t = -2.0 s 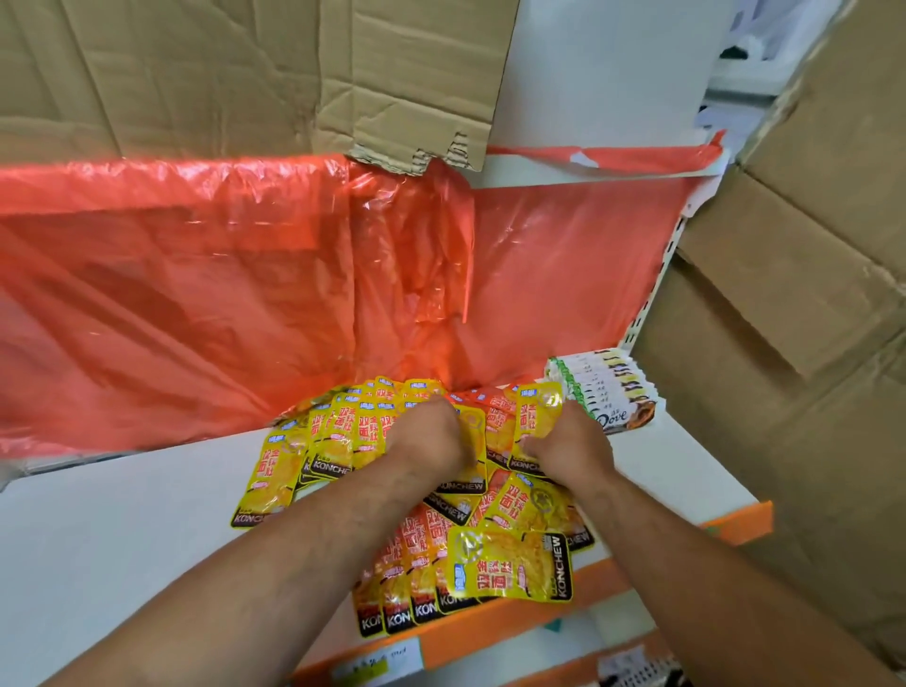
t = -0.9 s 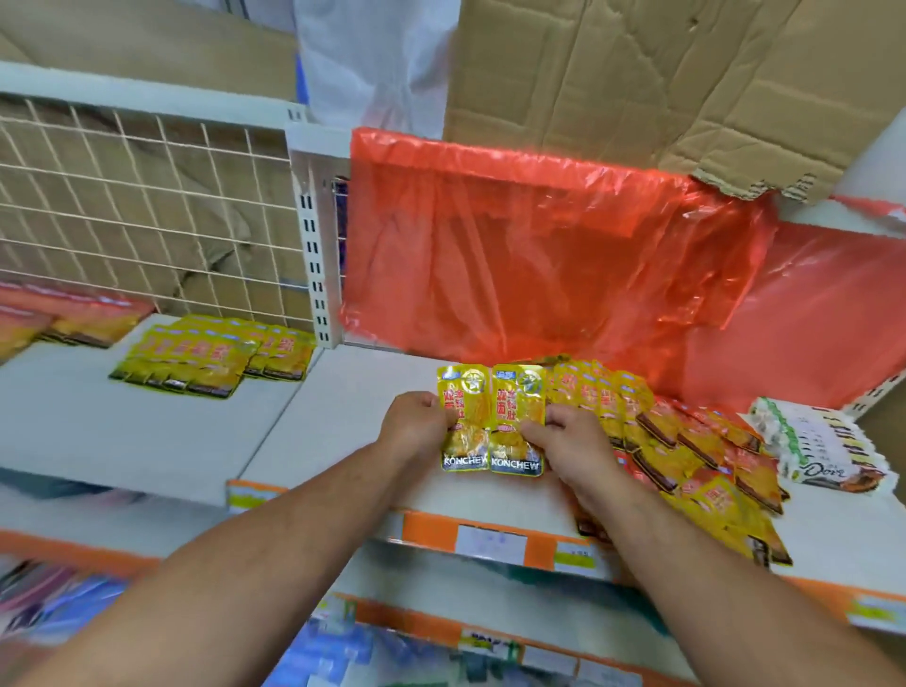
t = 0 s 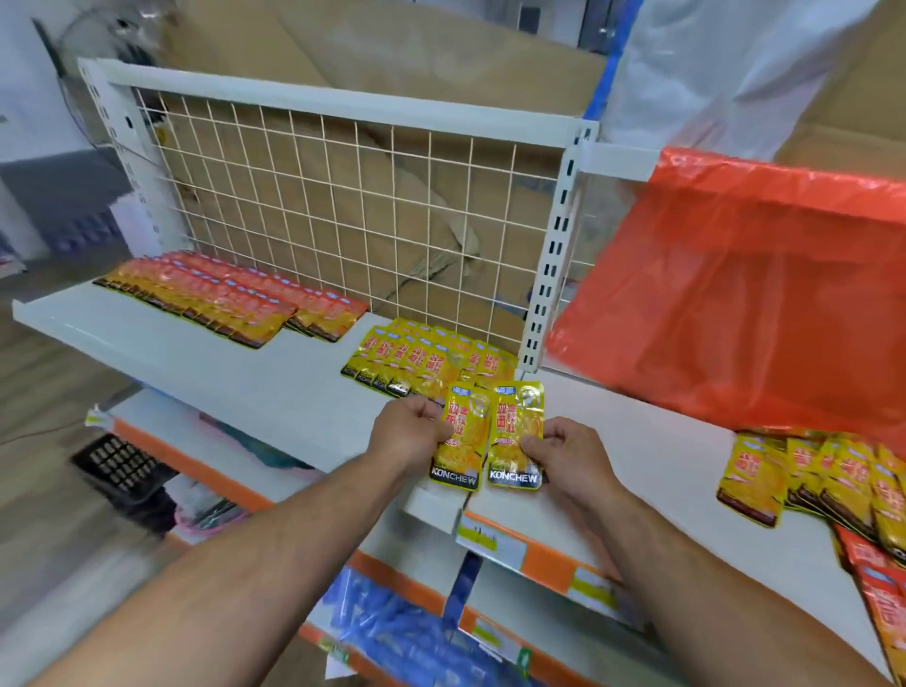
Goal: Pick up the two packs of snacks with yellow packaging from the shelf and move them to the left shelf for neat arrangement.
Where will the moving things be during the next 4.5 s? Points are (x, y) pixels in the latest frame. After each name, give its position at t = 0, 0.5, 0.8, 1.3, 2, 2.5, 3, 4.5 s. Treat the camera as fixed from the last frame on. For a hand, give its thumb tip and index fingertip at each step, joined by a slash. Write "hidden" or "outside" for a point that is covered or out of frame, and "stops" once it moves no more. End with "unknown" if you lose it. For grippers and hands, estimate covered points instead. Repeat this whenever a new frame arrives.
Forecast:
yellow snack pack: (462, 435) (451, 397) (451, 389) (455, 386) (441, 376) stops
yellow snack pack: (515, 435) (497, 404) (494, 401) (491, 401) (473, 385) (473, 388) stops
left hand: (450, 431)/(440, 427) (442, 386)/(435, 385) (436, 371)/(432, 371) (445, 363)/(430, 364) (428, 353)/(414, 363) (433, 359)/(424, 365) (463, 388)/(476, 356) outside
right hand: (520, 441)/(525, 446) (503, 407)/(508, 409) (501, 408)/(505, 407) (497, 413)/(508, 416) (487, 388)/(492, 398) (484, 390)/(495, 403) (496, 409)/(516, 401) outside

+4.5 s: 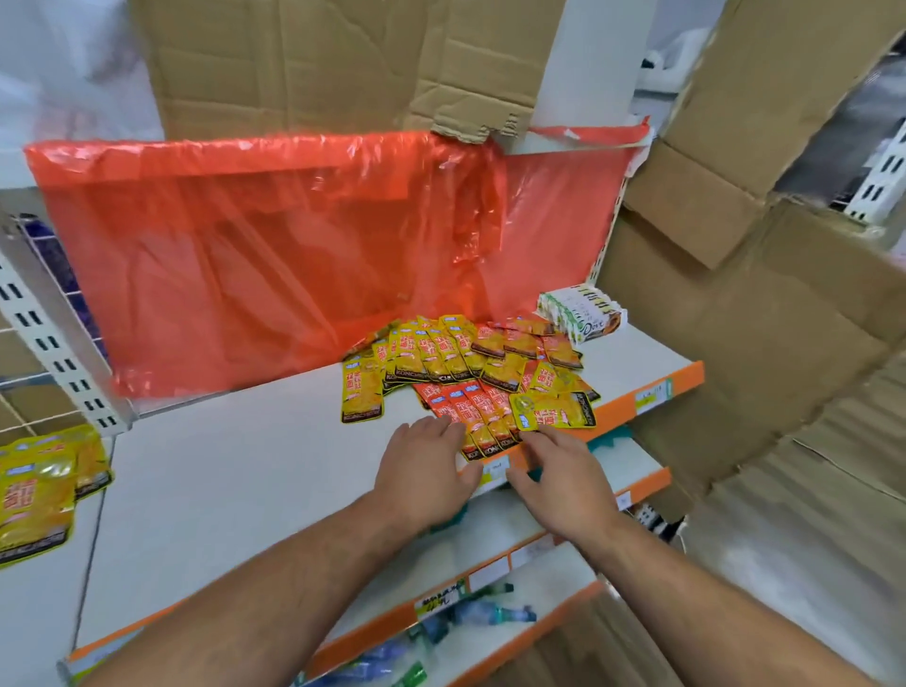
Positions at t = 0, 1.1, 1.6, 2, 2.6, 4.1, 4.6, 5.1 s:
yellow snack pack: (539, 378) (539, 378) (540, 373) (513, 365) (456, 397) (69, 515) (81, 492) (54, 500)
yellow snack pack: (552, 411) (552, 411) (557, 408) (546, 400) (486, 394) (153, 476) (160, 458) (116, 474)
left hand: (478, 458)/(463, 417) (550, 375)/(535, 358) (549, 376)/(541, 362) (529, 373)/(533, 370) (468, 400)/(460, 397) (29, 524)/(11, 528) (24, 499)/(22, 498) outside
right hand: (508, 463)/(521, 427) (577, 395)/(590, 356) (585, 395)/(575, 356) (574, 384)/(578, 371) (505, 380)/(517, 378) (137, 481)/(147, 471) (144, 458)/(153, 449) (98, 476)/(107, 466)

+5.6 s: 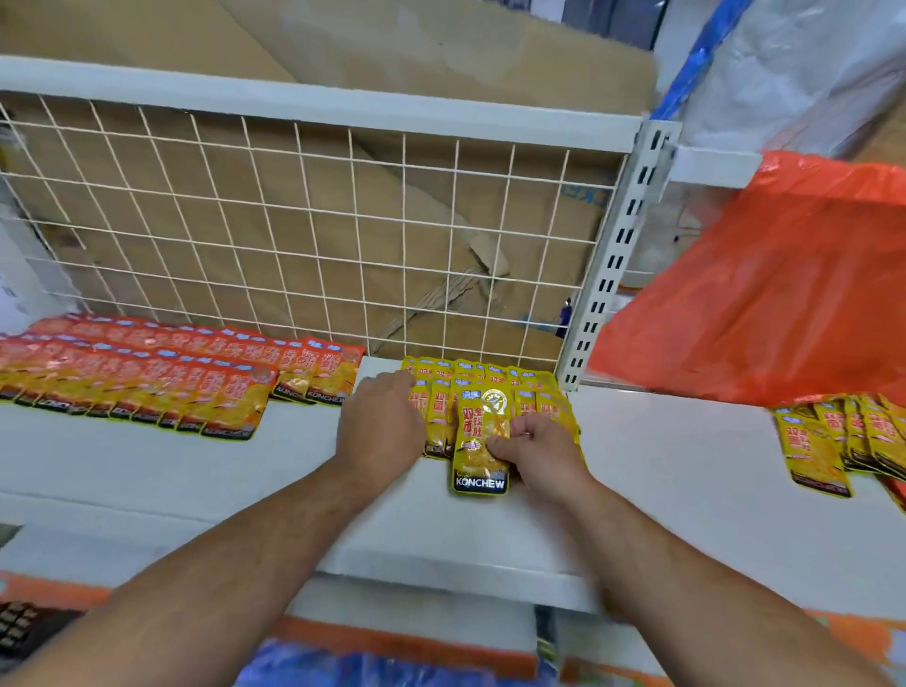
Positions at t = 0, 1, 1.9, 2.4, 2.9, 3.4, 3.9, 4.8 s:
yellow snack pack: (481, 441) (389, 437) (394, 436) stops
left hand: (400, 409)/(407, 387) (323, 413)/(338, 384) (423, 441)/(431, 409) (637, 548)/(629, 488) outside outside outside outside
right hand: (481, 445)/(507, 441) (400, 431)/(420, 447) (469, 471)/(492, 444) (681, 580)/(718, 548) outside outside outside outside

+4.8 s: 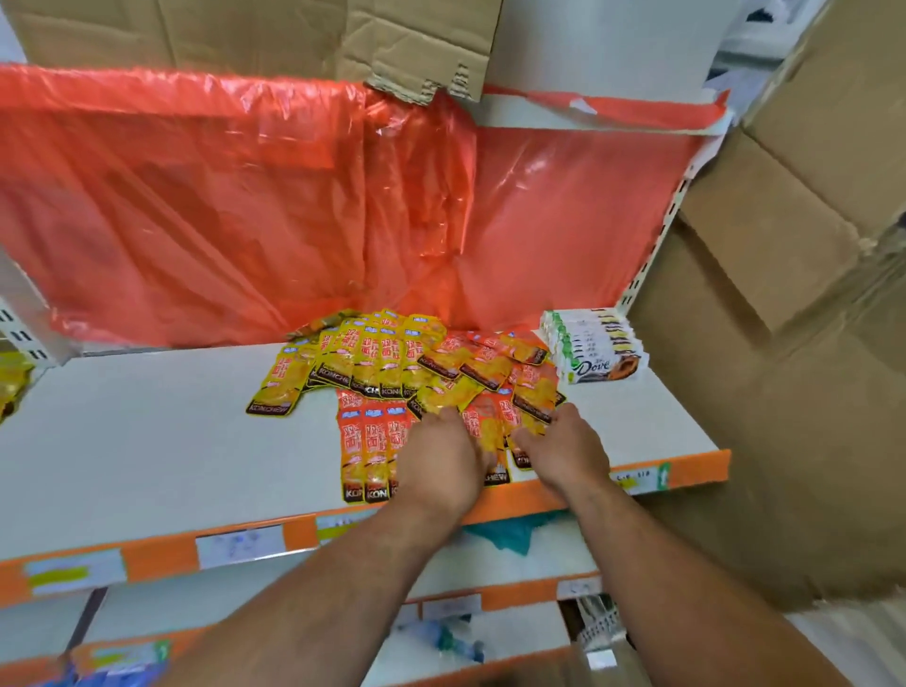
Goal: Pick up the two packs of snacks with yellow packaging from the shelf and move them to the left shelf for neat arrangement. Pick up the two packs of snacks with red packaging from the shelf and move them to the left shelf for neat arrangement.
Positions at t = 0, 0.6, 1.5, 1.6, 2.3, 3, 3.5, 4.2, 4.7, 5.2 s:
red snack pack: (486, 432) (475, 434) (452, 432) (437, 436) (163, 494) outside outside outside outside outside
red snack pack: (518, 429) (507, 435) (486, 425) (473, 428) (218, 477) outside outside outside outside outside
left hand: (496, 447)/(454, 425) (477, 455)/(443, 426) (450, 432)/(441, 433) (437, 435)/(428, 434) (173, 517)/(162, 510) outside outside outside outside outside
right hand: (511, 426)/(546, 417) (498, 447)/(539, 412) (488, 431)/(505, 416) (475, 434)/(492, 421) (233, 489)/(238, 479) outside outside outside outside outside

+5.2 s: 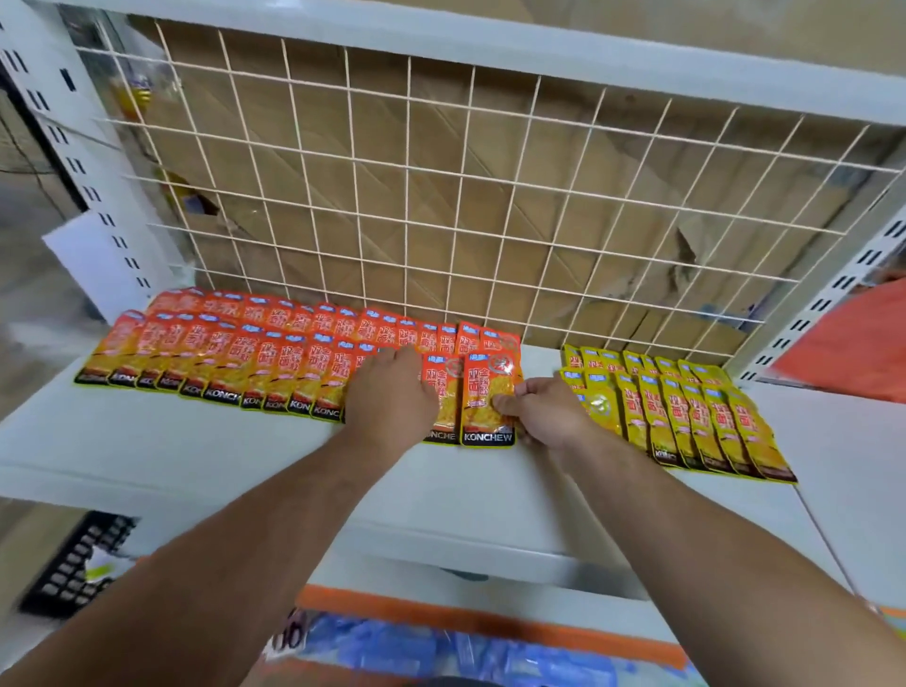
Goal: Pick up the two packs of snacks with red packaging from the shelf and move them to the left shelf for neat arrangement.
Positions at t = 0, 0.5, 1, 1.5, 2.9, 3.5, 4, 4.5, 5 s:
red snack pack: (488, 399) (473, 402) (471, 401) (442, 377) stops
left hand: (423, 380)/(413, 367) (424, 370)/(415, 334) (448, 381)/(439, 340) (582, 414)/(577, 371) outside outside outside outside outside
right hand: (491, 403)/(514, 403) (469, 407)/(484, 406) (478, 394)/(496, 396) (599, 436)/(624, 394) outside outside outside outside outside

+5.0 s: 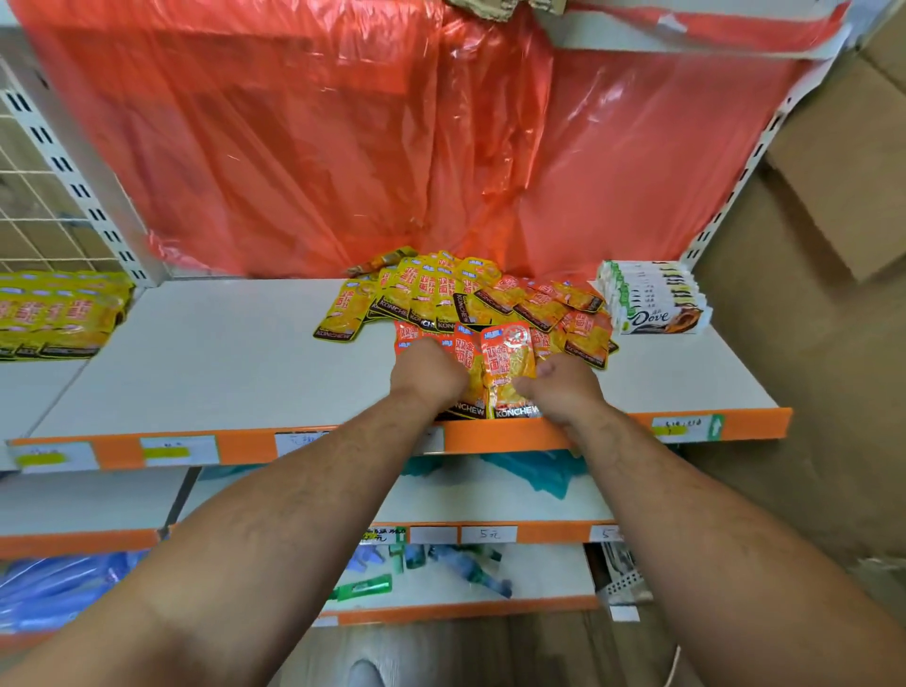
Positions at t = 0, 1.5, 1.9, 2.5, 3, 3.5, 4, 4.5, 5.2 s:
red snack pack: (462, 371) hidden hidden outside outside outside outside outside outside
red snack pack: (510, 371) outside outside outside outside outside outside outside outside
right hand: (513, 379)/(533, 384) outside outside outside outside outside outside outside outside

